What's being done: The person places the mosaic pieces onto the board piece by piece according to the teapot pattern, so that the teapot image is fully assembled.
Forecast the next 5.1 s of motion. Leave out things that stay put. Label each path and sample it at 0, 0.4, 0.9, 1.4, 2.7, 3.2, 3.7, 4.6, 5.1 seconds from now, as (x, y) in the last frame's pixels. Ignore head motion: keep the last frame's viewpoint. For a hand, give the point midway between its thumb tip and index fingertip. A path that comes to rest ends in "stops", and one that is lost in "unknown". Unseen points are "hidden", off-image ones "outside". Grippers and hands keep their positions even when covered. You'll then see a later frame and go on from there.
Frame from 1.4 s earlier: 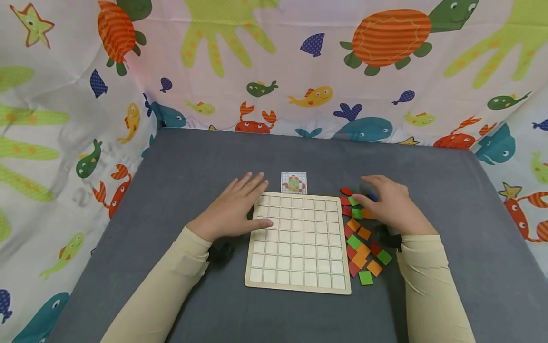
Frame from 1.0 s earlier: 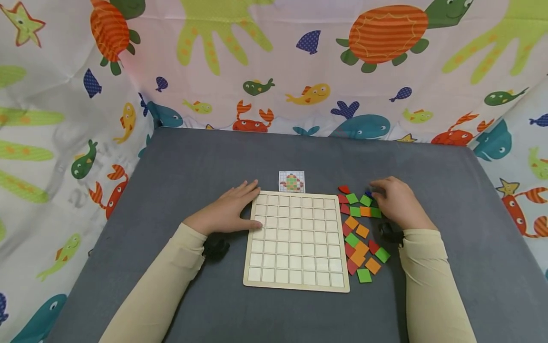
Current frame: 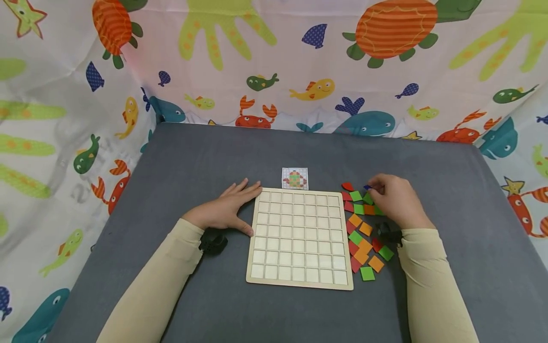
blue semicircle tile: (366, 187) (328, 191) (301, 194) (298, 198) stops
orange square tile: (369, 210) (369, 210) (369, 210) (369, 210) (369, 210) (370, 210) (370, 210) (372, 207) (351, 206)
right hand: (367, 189) (330, 193) (305, 195) (301, 199) (313, 204) (345, 209) (366, 211) (371, 209) (354, 206)

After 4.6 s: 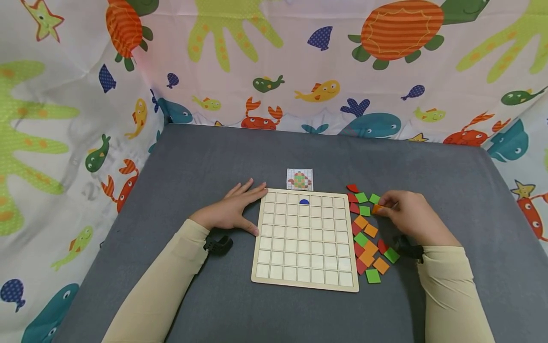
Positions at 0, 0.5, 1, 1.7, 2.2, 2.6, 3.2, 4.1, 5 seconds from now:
orange square tile: (377, 209) (356, 207) (328, 206) (304, 209) stops
red quarter-circle tile: (353, 188) (353, 188) hidden hidden hidden hidden (352, 187) (355, 182) (324, 205)
right hand: (376, 211) (359, 207) (329, 206) (307, 209) (306, 210) (310, 207) (348, 190) (356, 185) (328, 205)

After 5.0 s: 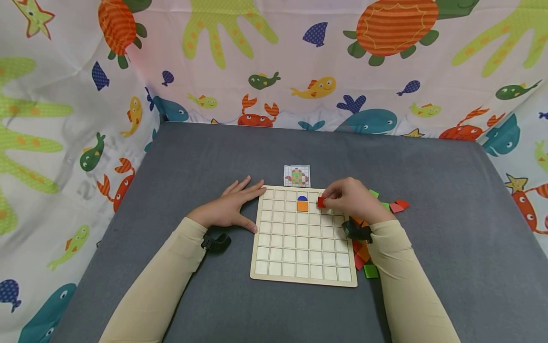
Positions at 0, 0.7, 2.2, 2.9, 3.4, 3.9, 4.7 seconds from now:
red quarter-circle tile: hidden hidden (349, 195) (349, 194) (342, 188) (320, 194) (289, 203)
right hand: (325, 201) (314, 206) (349, 195) (351, 195) (341, 192) (322, 197) (290, 203)

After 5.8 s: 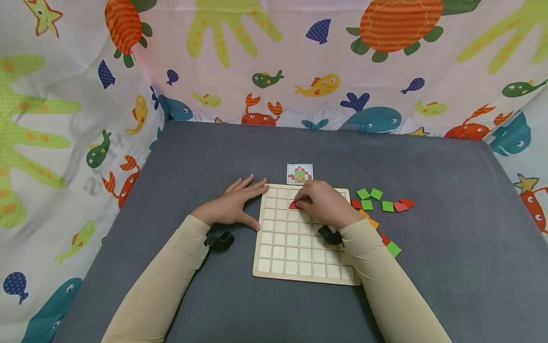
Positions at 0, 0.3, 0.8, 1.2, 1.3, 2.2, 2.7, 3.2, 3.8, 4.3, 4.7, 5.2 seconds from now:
green square tile: (376, 193) (376, 193) (376, 193) (375, 193) (376, 192) (359, 196) (332, 208) (318, 219) stops
right hand: (297, 205) (313, 202) (343, 204) (370, 195) (373, 194) (358, 198) (332, 210) (318, 222) (316, 221) (321, 216) (344, 199) (359, 193)

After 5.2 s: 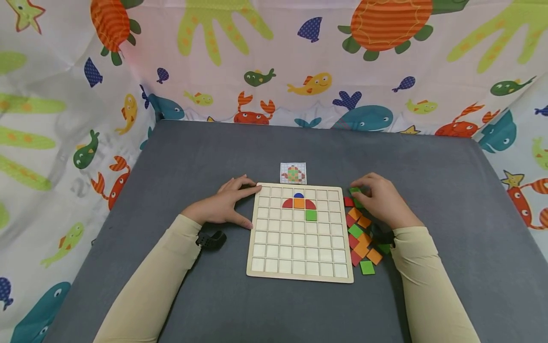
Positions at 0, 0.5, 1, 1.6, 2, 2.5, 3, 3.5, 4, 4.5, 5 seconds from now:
green square tile: (355, 191) (355, 192) (356, 193) (323, 198) (305, 206) (298, 213) stops
right hand: (352, 191) (354, 191) (356, 191) (326, 197) (307, 204) (301, 212) (301, 213) (306, 210) (335, 197) (356, 199) (359, 204)

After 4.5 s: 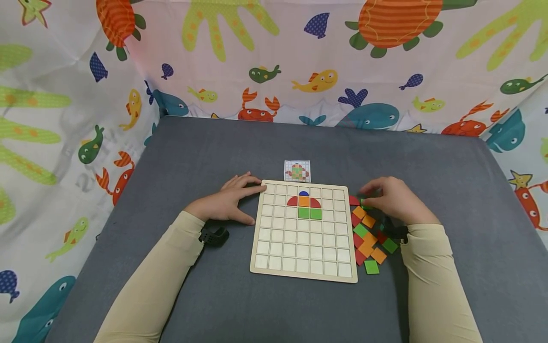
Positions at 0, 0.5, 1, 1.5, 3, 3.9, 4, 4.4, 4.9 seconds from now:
green square tile: (364, 202) (366, 202) (363, 197) (342, 194) (294, 212) stops
right hand: (360, 198) (364, 203) (362, 196) (344, 194) (297, 212) (339, 203) (347, 203) (360, 209) (360, 210)

